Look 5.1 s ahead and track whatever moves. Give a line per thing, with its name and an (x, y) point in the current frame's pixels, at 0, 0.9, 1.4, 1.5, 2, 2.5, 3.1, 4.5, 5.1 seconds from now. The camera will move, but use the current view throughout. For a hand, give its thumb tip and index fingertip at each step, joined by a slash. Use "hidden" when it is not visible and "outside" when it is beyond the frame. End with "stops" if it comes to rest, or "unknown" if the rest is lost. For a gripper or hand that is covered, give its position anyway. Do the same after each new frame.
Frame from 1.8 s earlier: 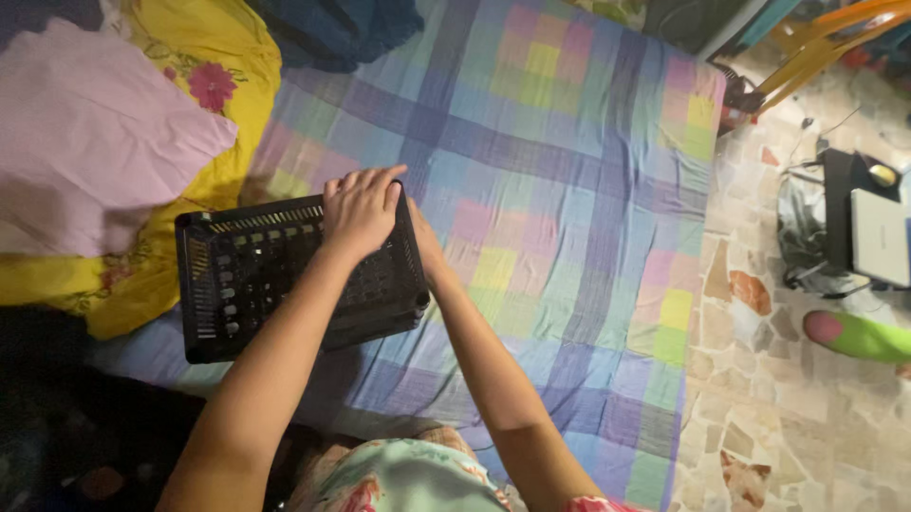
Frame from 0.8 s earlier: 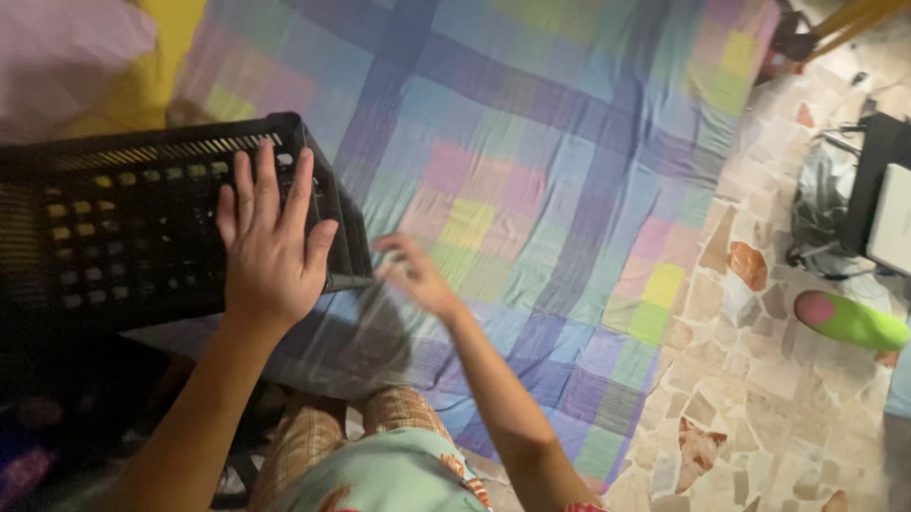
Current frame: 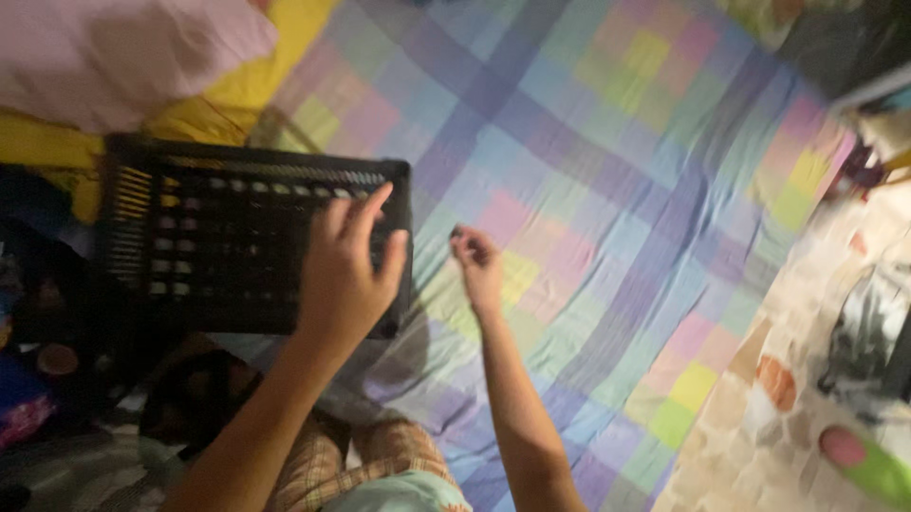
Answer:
black plastic tiered basket rack: (256, 239) (217, 242) (225, 243) (221, 247) (216, 257) (135, 218) (160, 156) (142, 171) (108, 180)
small black plastic cap: (457, 232) (372, 154) (386, 154) (381, 156) hidden hidden hidden hidden hidden
left hand: (402, 235)/(386, 183) (395, 235)/(328, 153) (394, 241)/(324, 157) (389, 241)/(325, 161) (47, 280)/(24, 262) outside outside (272, 213)/(263, 189) (273, 211)/(265, 189)
right hand: (452, 243)/(455, 232) (365, 155)/(369, 146) (384, 154)/(383, 149) (378, 155)/(377, 150) (365, 237)/(383, 235) (303, 145)/(312, 143) (403, 213)/(397, 194) (338, 158)/(346, 138) (408, 148)/(397, 138)

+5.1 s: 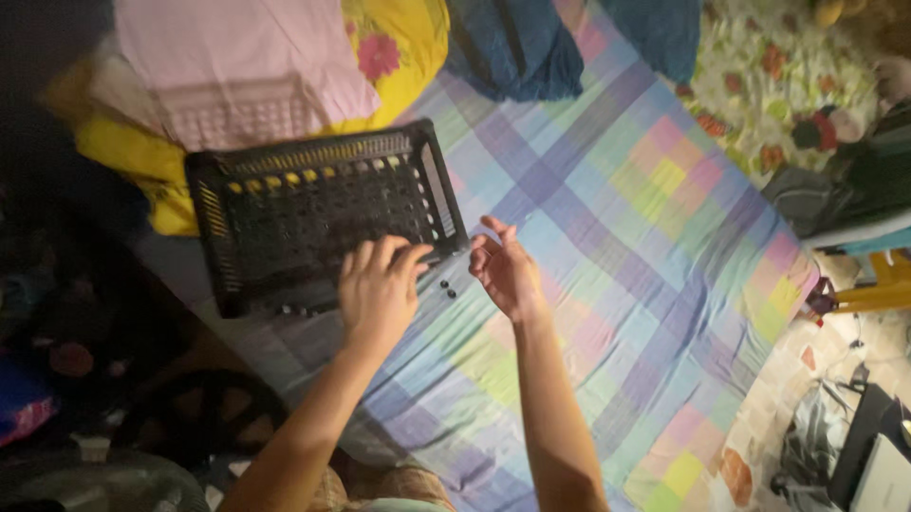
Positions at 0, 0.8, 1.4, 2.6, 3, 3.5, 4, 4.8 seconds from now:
black plastic tiered basket rack: (325, 218) (368, 209) (322, 195) (318, 200) (337, 186) (297, 181) (285, 163) (315, 187)
small black plastic cap: (451, 294) (466, 310) hidden (232, 279) hidden hidden hidden hidden
small black plastic cap: (444, 284) (444, 284) (444, 284) (444, 284) (444, 284) hidden hidden (193, 141)
left hand: (424, 265)/(426, 249) (469, 279)/(475, 254) (208, 275)/(211, 252) (251, 289)/(264, 261) (242, 280)/(250, 264) (162, 298)/(171, 320) (138, 235)/(139, 204) (212, 170)/(175, 134)
right hand: (499, 240)/(488, 230) (462, 307)/(462, 301) (266, 283)/(289, 255) (246, 283)/(245, 272) (283, 308)/(287, 299) (447, 265)/(454, 250) (463, 225)/(466, 219) (169, 149)/(162, 120)

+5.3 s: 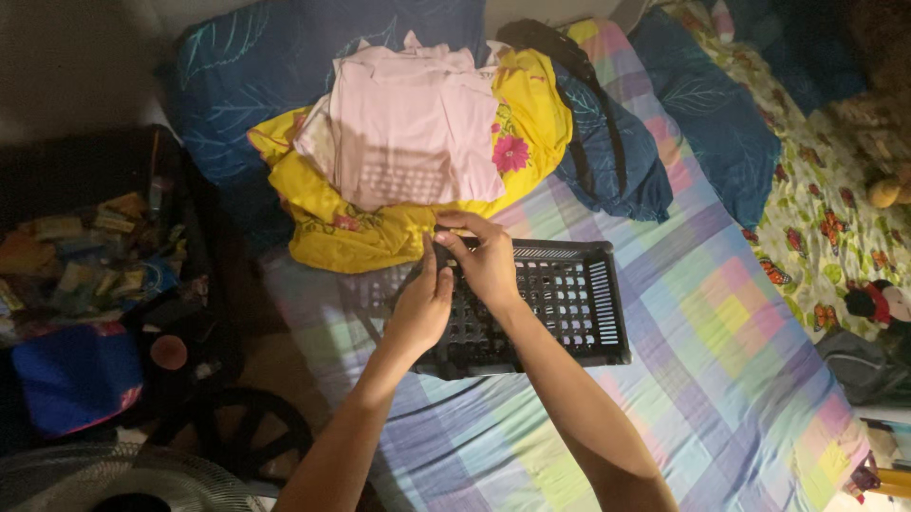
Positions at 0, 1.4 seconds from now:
left hand: (447, 270)/(419, 233) (460, 243)/(422, 207)
right hand: (438, 237)/(443, 221) (596, 255)/(592, 214)

